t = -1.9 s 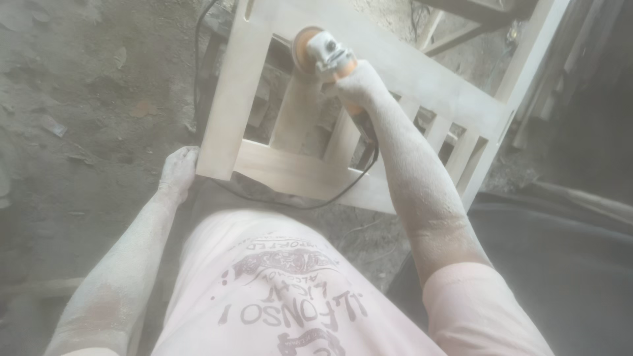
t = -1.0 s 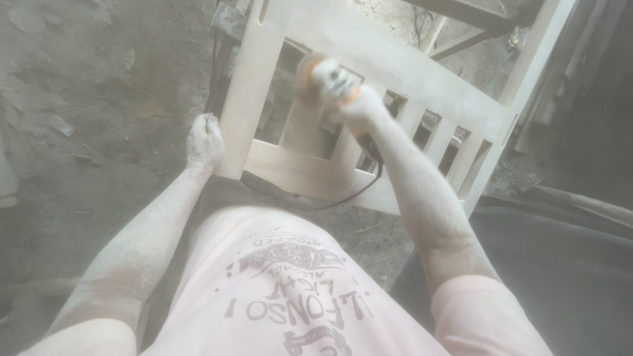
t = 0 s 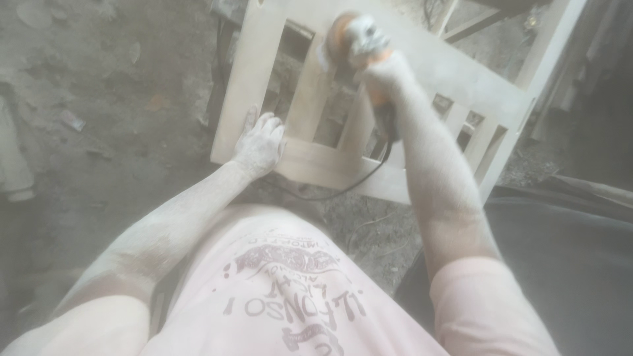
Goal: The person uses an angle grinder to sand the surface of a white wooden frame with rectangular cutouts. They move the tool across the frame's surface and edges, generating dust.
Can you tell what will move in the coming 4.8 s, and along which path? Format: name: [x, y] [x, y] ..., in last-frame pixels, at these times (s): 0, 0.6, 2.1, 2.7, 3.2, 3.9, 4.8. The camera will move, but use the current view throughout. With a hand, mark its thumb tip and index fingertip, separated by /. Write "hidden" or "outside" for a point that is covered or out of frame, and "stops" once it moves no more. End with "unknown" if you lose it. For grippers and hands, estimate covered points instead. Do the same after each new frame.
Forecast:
orange angle grinder: [374, 59] [331, 174] [339, 9] [463, 92] [372, 6] [460, 84] [499, 95]
black power cord: [316, 198] hidden [338, 165] [360, 187] [341, 181] [298, 133] [355, 115]
left hand: [285, 141]/[282, 129] [245, 155]/[234, 132] [328, 186]/[321, 149] [298, 205]/[292, 199] [280, 201]/[277, 199] [196, 125]/[183, 121] [231, 47]/[229, 40]
right hand: [355, 76]/[358, 59] [319, 167]/[321, 158] [326, 26]/[335, 18] [454, 79]/[458, 71] [352, 20]/[371, 3] [451, 78]/[455, 75] [494, 96]/[498, 94]

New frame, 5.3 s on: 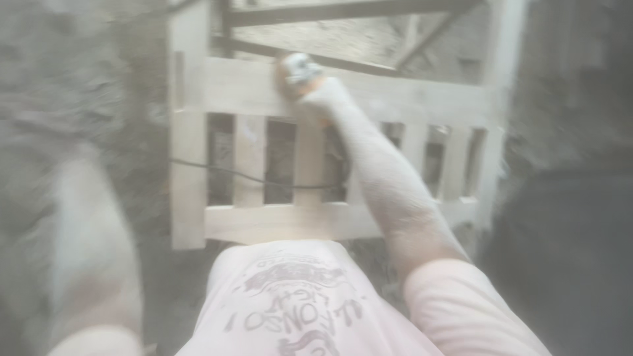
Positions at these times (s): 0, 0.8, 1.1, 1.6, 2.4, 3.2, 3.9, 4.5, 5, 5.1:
orange angle grinder: [310, 89] [480, 128] [498, 128] [412, 108] [470, 138] [416, 130] [348, 126] [292, 104] [458, 120] [470, 121]
black power cord: [242, 176] [302, 208] [309, 210] [312, 224] [314, 206] [288, 229] [252, 217] [230, 232] [351, 181] [361, 182]
left hand: [88, 122]/[79, 118] [244, 181]/[229, 169] [242, 182]/[226, 173] [234, 184]/[221, 177] [240, 181]/[223, 175] [241, 181]/[225, 172] [183, 166]/[160, 146] [190, 136]/[171, 121] [325, 89]/[297, 63] [345, 94]/[320, 69]
right hand: [317, 113]/[296, 85] [468, 130]/[475, 125] [487, 122]/[490, 113] [406, 119]/[409, 112] [457, 140]/[462, 128] [405, 143]/[413, 135] [337, 139]/[346, 129] [291, 112]/[296, 99] [446, 129]/[454, 123] [459, 129]/[466, 122]

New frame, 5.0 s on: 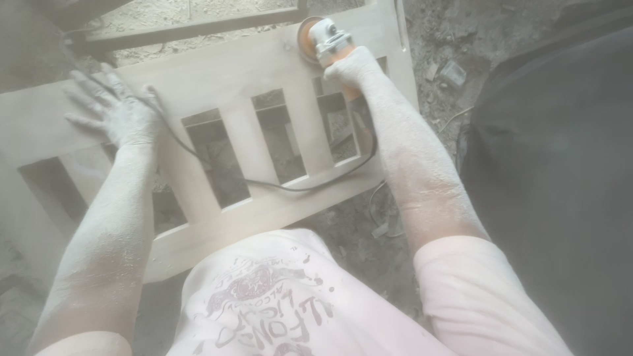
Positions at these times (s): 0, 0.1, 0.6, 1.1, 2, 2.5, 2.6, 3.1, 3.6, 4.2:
orange angle grinder: [341, 61] [358, 56] [408, 44] [288, 144] [176, 258] [153, 240] [152, 232] [148, 209] [168, 239] [159, 294]
black power cord: [237, 179] [250, 176] [272, 200] [158, 251] [207, 334] [215, 303] [210, 299] [215, 271] [225, 293] [200, 354]
left hand: [148, 88]/[98, 68] [179, 84]/[133, 63] [234, 113]/[213, 84] outside [187, 300]/[200, 285] [166, 280]/[185, 268] [160, 267]/[178, 256] [151, 245]/[174, 231] [176, 276]/[193, 260] [160, 336]/[188, 309]
right hand: [330, 78]/[341, 65] [347, 71]/[356, 58] [391, 44]/[396, 30] [275, 149]/[274, 123] [170, 245]/[177, 227] [146, 232]/[158, 213] [141, 222]/[158, 202] [139, 194]/[153, 175] [161, 223]/[168, 204] [152, 289]/[148, 262]

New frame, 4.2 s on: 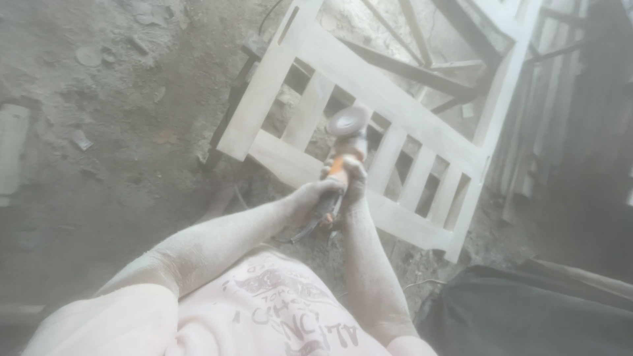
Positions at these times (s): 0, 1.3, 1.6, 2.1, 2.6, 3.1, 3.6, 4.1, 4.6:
orange angle grinder: [343, 166] [278, 110] [290, 87] [293, 78] [275, 113] [268, 133] [303, 162] [322, 164] [333, 136]
black power cord: [292, 239] [236, 200] [250, 171] [253, 160] [232, 198] [231, 221] [269, 262] [275, 250] [289, 224]
left hand: [339, 185]/[341, 193] [279, 150]/[270, 144] [295, 125]/[284, 116] [298, 114]/[283, 110] [276, 154]/[266, 149] [270, 175]/[261, 170] [304, 217]/[294, 195] [326, 205]/[319, 199] [337, 174]/[328, 172]
right hand: [347, 159]/[334, 149] [264, 108]/[260, 108] [277, 85]/[272, 86] [282, 73]/[276, 76] [264, 110]/[258, 110] [256, 128]/[250, 127] [292, 162]/[286, 148] [313, 154]/[307, 151] [325, 129]/[317, 128]

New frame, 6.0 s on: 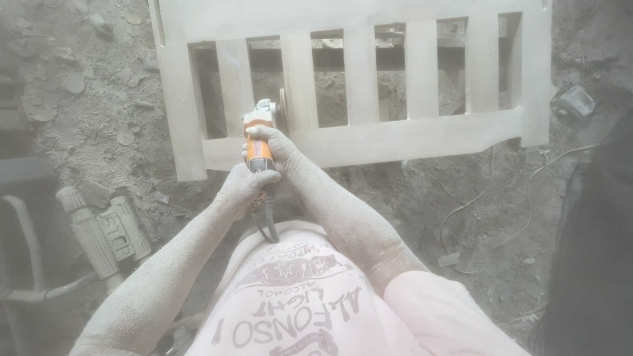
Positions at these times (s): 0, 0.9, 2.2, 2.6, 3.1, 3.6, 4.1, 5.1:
orange angle grinder: [260, 138] [253, 81] [331, 109] [329, 75] [330, 74] [333, 127] [335, 72] [404, 124]
black power cord: [270, 237] [268, 201] [328, 219] [326, 189] [333, 176] [326, 234] [345, 178] [385, 216]
left hand: [277, 177]/[272, 175] [272, 124]/[266, 124] [352, 145]/[344, 147] [351, 110]/[339, 117] [351, 110]/[340, 115] [355, 164]/[345, 166] [360, 116]/[352, 117] [432, 162]/[421, 160]
right hand: [249, 132]/[249, 133] [241, 76]/[242, 78] [319, 104]/[314, 105] [316, 70]/[312, 74] [318, 67]/[312, 70] [319, 122]/[314, 123] [324, 69]/[316, 68] [390, 119]/[381, 120]

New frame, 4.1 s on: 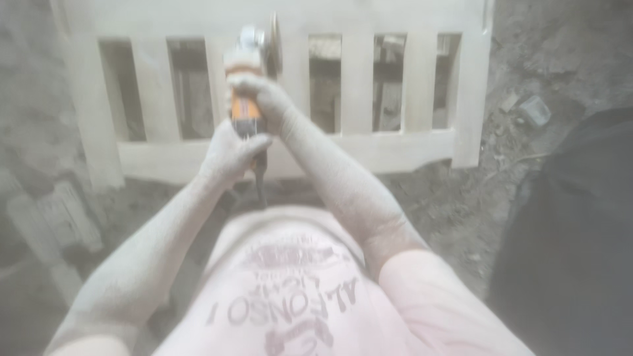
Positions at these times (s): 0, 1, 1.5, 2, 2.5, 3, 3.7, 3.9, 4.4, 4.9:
orange angle grinder: [245, 87] [326, 143] [325, 107] [324, 74] [326, 133] [325, 103] [242, 110] [219, 107] [354, 54] [511, 149]
black power cord: [261, 196] [303, 233] [317, 203] [305, 182] [301, 227] [304, 204] [215, 202] [170, 193] [191, 165] [298, 128]
left hand: [267, 138]/[262, 138] [345, 188]/[338, 182] [344, 151]/[338, 151] [345, 118]/[333, 121] [346, 175]/[338, 173] [346, 142]/[336, 144] [154, 235]/[152, 232] [140, 241]/[138, 238] [198, 161]/[202, 146] [381, 50]/[352, 33]
right hand: [236, 81]/[232, 77] [313, 136]/[309, 133] [313, 101]/[308, 101] [313, 67]/[308, 69] [314, 125]/[309, 124] [310, 93]/[305, 92] [227, 104]/[229, 97] [202, 102]/[206, 98] [343, 57]/[344, 33] [508, 145]/[498, 126]

